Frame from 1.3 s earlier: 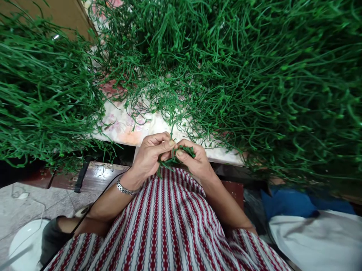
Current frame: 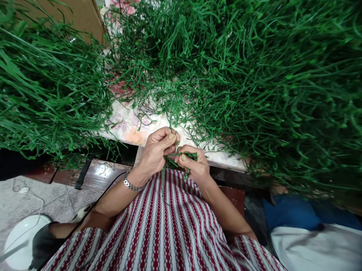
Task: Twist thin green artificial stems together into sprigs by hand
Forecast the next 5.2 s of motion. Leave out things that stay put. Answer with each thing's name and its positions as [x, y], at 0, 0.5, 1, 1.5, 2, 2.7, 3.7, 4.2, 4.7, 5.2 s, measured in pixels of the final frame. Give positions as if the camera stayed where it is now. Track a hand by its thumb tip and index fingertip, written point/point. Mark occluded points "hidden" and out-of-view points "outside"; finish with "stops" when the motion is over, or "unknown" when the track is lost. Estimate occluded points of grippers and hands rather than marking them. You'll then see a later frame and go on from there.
green artificial stem sprig: [168, 160] [164, 148] [170, 144] [162, 144] [172, 148] [173, 144] hidden hidden hidden hidden
small clump of green stem pieces: [191, 156] [206, 156] [184, 149] [216, 149] hidden hidden hidden hidden hidden hidden
left hand: [179, 134]/[172, 141] [171, 119]/[165, 129] [179, 128]/[175, 135] [167, 112]/[161, 119] [173, 122]/[168, 128] [170, 120]/[168, 129] [122, 129]/[133, 131] [191, 99]/[195, 109] [182, 13]/[182, 21] [175, 104]/[176, 107]
right hand: [180, 155]/[178, 161] [190, 151]/[193, 156] [176, 147]/[176, 147] [201, 142]/[200, 141] unknown

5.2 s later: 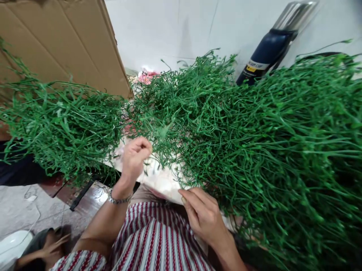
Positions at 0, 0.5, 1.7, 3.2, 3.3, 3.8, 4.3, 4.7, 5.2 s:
branched green artificial stem sprig: [161, 135] [168, 177] [140, 186] [151, 181] [151, 181] [154, 188] [152, 181] [153, 180] [150, 178]
left hand: [152, 151]/[152, 154] [164, 204]/[163, 204] [141, 182]/[143, 183] [156, 177]/[155, 180] [152, 176]/[152, 179] [150, 182]/[155, 185] [148, 174]/[149, 175] [150, 177]/[152, 179] [151, 172]/[151, 172]
right hand: [187, 199]/[178, 193] [169, 186]/[169, 181] [162, 174]/[161, 172] [164, 179]/[166, 165] [165, 182]/[168, 167] [165, 192]/[153, 184] [162, 188]/[157, 176] [165, 181]/[162, 175] [171, 176]/[168, 169]

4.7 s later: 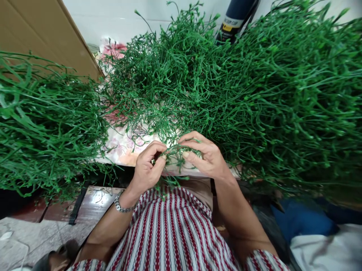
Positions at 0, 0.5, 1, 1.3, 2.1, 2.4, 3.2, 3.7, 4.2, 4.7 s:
branched green artificial stem sprig: [170, 157] [166, 156] [170, 156] [172, 157] [169, 174] [166, 171] [169, 173] [170, 179] [167, 172] [171, 173]
left hand: [164, 156]/[168, 156] [163, 151]/[162, 152] [167, 154]/[165, 148] [168, 157]/[167, 157] [165, 174]/[160, 180] [165, 167]/[161, 171] [169, 168]/[168, 172] [163, 174]/[163, 179] [166, 164]/[164, 168] [171, 171]/[170, 175]
right hand: [183, 153]/[178, 149] [188, 146]/[184, 140] [177, 154]/[179, 148] [181, 156]/[184, 153] [193, 160]/[192, 164] [203, 153]/[196, 155] [180, 171]/[179, 170] [196, 174]/[196, 177] [192, 165]/[186, 166] [177, 174]/[176, 172]

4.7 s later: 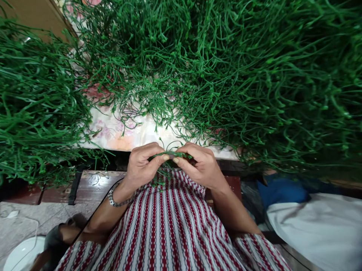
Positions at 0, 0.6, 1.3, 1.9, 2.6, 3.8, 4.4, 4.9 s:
branched green artificial stem sprig: [169, 158] [160, 160] [165, 160] [157, 166] [164, 158] [163, 156] [165, 157] [170, 176]
left hand: [169, 156]/[167, 160] [167, 149]/[166, 154] [173, 151]/[165, 158] [164, 153]/[160, 160] [170, 148]/[172, 149] [164, 148]/[160, 136] [165, 150]/[164, 152] [173, 175]/[157, 182]
right hand: [175, 159]/[174, 156] [199, 155]/[197, 156] [174, 152]/[174, 150] [229, 135]/[226, 143] [183, 134]/[181, 137] [169, 147]/[171, 146] [168, 152]/[171, 155] [185, 171]/[182, 177]

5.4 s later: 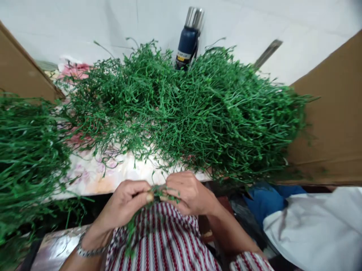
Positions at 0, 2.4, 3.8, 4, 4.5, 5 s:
branched green artificial stem sprig: [154, 196] [132, 189] [139, 192] [136, 208] [133, 207] [132, 196]
left hand: [155, 195]/[143, 206] [139, 168]/[138, 176] [144, 194]/[130, 202] [142, 211]/[127, 216] [136, 214]/[120, 217] [135, 193]/[124, 203]
right hand: [164, 197]/[169, 202] [156, 176]/[150, 163] [143, 193]/[142, 190] [140, 210]/[146, 209] [137, 211]/[143, 211] [151, 181]/[145, 173]

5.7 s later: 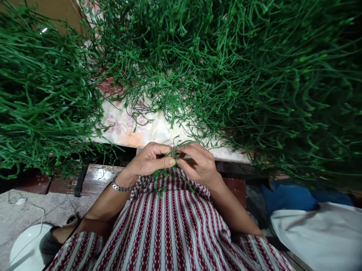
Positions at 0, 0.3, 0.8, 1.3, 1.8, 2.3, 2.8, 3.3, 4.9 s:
branched green artificial stem sprig: [173, 159] [173, 158] [172, 165] [174, 163] [176, 161] [175, 164] [172, 160] [169, 160] [164, 146]
left hand: [177, 160]/[161, 164] [180, 159]/[161, 162] [175, 169]/[159, 167] [176, 162]/[167, 166] [180, 165]/[166, 170] [180, 166]/[169, 173] [179, 153]/[162, 159] [175, 147]/[168, 157] [174, 124]/[176, 122]
right hand: [177, 158]/[175, 151] [178, 159]/[176, 157] [176, 168]/[188, 174] [191, 159]/[192, 167] [182, 155]/[178, 165] [181, 164]/[183, 177] [177, 153]/[180, 162] [178, 158]/[177, 161] unknown

